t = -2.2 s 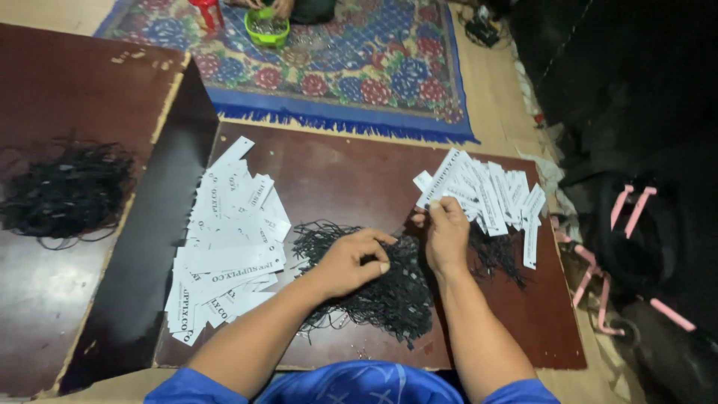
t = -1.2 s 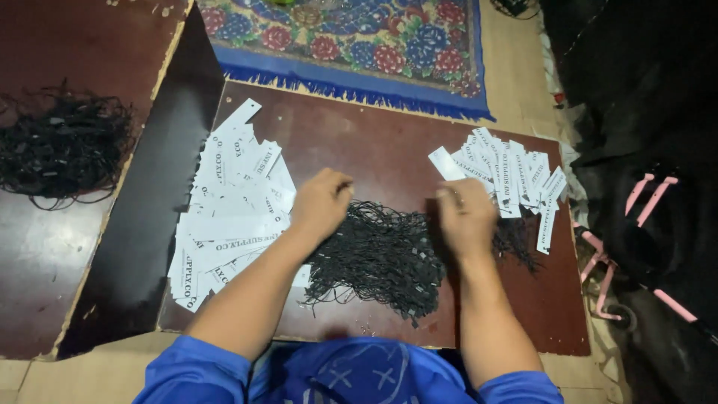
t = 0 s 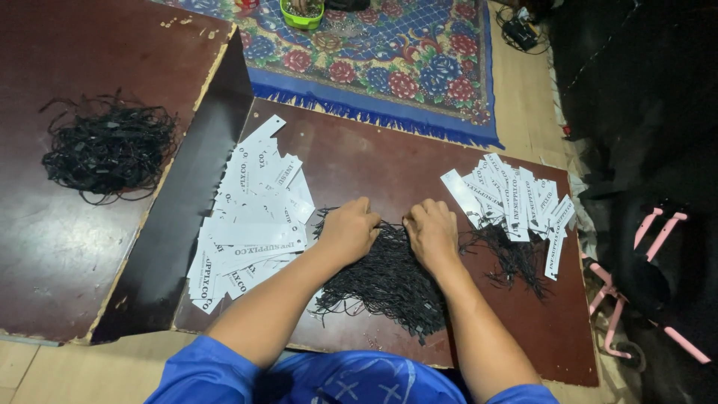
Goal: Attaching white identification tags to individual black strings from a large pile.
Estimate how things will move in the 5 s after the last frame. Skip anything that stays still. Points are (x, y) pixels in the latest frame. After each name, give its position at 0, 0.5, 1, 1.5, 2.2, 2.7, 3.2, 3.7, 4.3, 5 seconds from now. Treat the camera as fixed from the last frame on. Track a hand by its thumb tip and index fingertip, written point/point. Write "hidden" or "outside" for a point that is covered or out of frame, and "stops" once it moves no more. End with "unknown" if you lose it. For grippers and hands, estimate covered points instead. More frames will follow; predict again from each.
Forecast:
thin black string: (392, 223) (394, 221) (395, 225) (401, 226) (411, 203) (407, 223) (400, 209) (398, 218) (393, 227) (398, 227)
left hand: (375, 230)/(372, 227) (380, 225)/(376, 215) (388, 228)/(385, 226) (391, 230)/(393, 227) (366, 196)/(364, 204) (376, 213)/(369, 215) (363, 198)/(358, 200) (365, 201)/(372, 196) (391, 233)/(402, 205) (388, 226)/(391, 224)
right hand: (405, 223)/(411, 222) (410, 222)/(408, 216) (404, 227)/(401, 227) (414, 221)/(410, 222) (459, 207)/(456, 201) (439, 213)/(435, 207) (437, 216)/(436, 211) (430, 216)/(428, 213) (392, 241)/(389, 228) (403, 230)/(404, 237)

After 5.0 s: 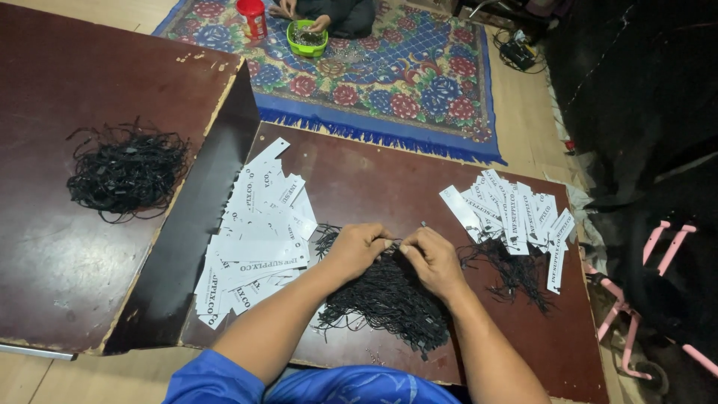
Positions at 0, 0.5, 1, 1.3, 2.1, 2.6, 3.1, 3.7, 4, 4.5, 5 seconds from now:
thin black string: (398, 241) (397, 237) (399, 243) (401, 242) (411, 238) stops
white printed tag: (289, 192) (289, 192) (289, 192) (289, 192) (289, 192) (290, 190) (279, 173) (305, 179) (349, 199) (391, 239) (398, 243)
left hand: (389, 240)/(392, 239) (387, 236)/(382, 240) (392, 241)/(389, 246) (392, 242)/(392, 250) (363, 215)/(359, 220) (290, 200)/(279, 195) (286, 186)/(271, 181) (315, 181)/(299, 173) (345, 209)/(351, 189) (388, 246)/(403, 228) (393, 257)/(404, 232)
right hand: (402, 244)/(404, 250) (402, 242)/(403, 239) (394, 250)/(397, 243) (395, 250)/(397, 247) (411, 238)/(409, 239) stops

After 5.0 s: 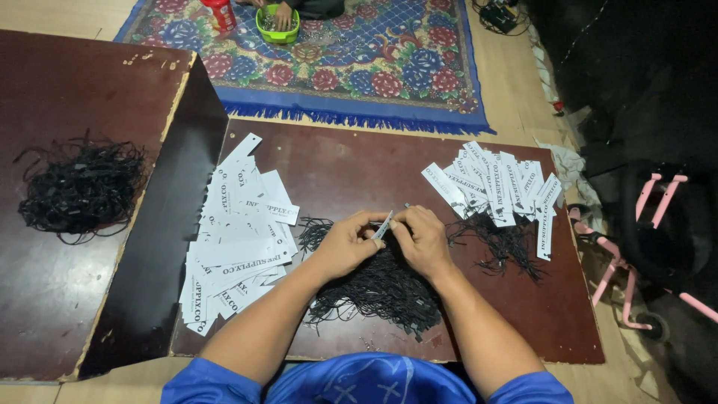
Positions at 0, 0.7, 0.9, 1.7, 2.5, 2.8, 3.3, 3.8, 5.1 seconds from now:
thin black string: (395, 221) (393, 223) (393, 224) (387, 226) (386, 227) (383, 224) (380, 229) (375, 220) (388, 210)
white printed tag: (381, 229) (373, 244) (371, 247) (374, 260) (374, 259) (375, 259) (382, 217) (399, 201) (431, 175)
left hand: (378, 243)/(387, 216) (377, 246)/(384, 222) (378, 229)/(389, 222) (375, 226)/(373, 232) (374, 228)/(376, 235) (375, 224)/(377, 234) (363, 218)/(366, 218) (348, 201)/(345, 203) (354, 213)/(351, 218)
right hand: (392, 221)/(394, 226) (390, 224)/(395, 229) (388, 227)/(392, 232) (384, 232)/(386, 238) (381, 233)/(382, 235) (381, 235)/(376, 223) (391, 228)/(393, 229) (397, 219)/(398, 219) (424, 205)/(425, 205)

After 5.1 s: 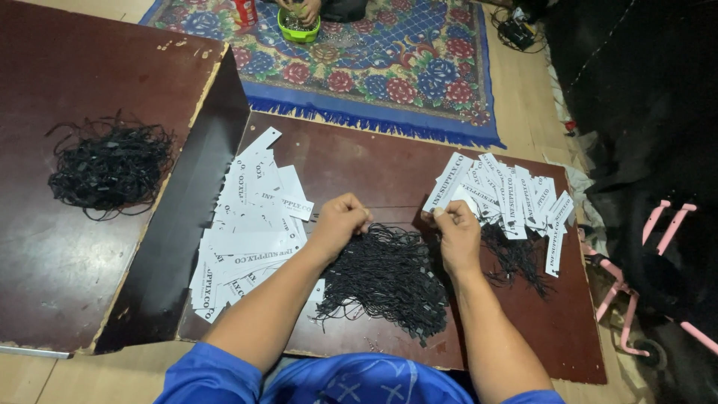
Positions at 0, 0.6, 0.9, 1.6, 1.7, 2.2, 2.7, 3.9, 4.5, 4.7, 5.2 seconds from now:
thin black string: (402, 213) (467, 226) (473, 227) hidden hidden hidden hidden hidden hidden hidden hidden
white printed tag: (447, 183) (474, 185) (484, 189) (518, 194) (500, 200) stops
left hand: (367, 214)/(365, 219) (389, 248)/(392, 248) (377, 230)/(380, 230) stops
right hand: (437, 211)/(438, 211) (479, 211)/(483, 200) (493, 214)/(495, 198) (522, 218)/(523, 209) (506, 212)/(503, 203) (429, 229)/(430, 225) (433, 233)/(437, 233) (440, 225)/(443, 226) (446, 222)/(441, 221) (448, 224)/(441, 221) (438, 229)/(435, 225)

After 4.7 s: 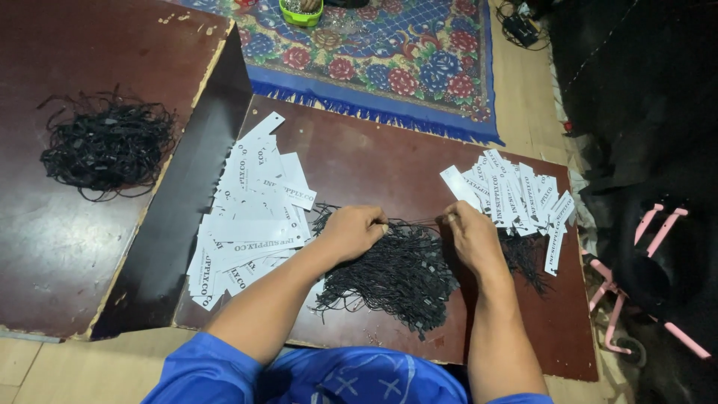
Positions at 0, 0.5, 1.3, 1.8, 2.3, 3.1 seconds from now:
thin black string: (416, 221) (414, 222) (415, 221) (416, 221) (413, 222) (400, 230)
left hand: (381, 229)/(384, 224) (382, 228)/(384, 225) (382, 228)/(384, 225) (382, 229)/(384, 224) (382, 228)/(384, 225) (401, 242)/(409, 216)
right hand: (452, 219)/(445, 216) (442, 224)/(439, 219) (443, 221)/(439, 218) (449, 221)/(441, 216) (442, 228)/(440, 220) (410, 231)/(402, 224)

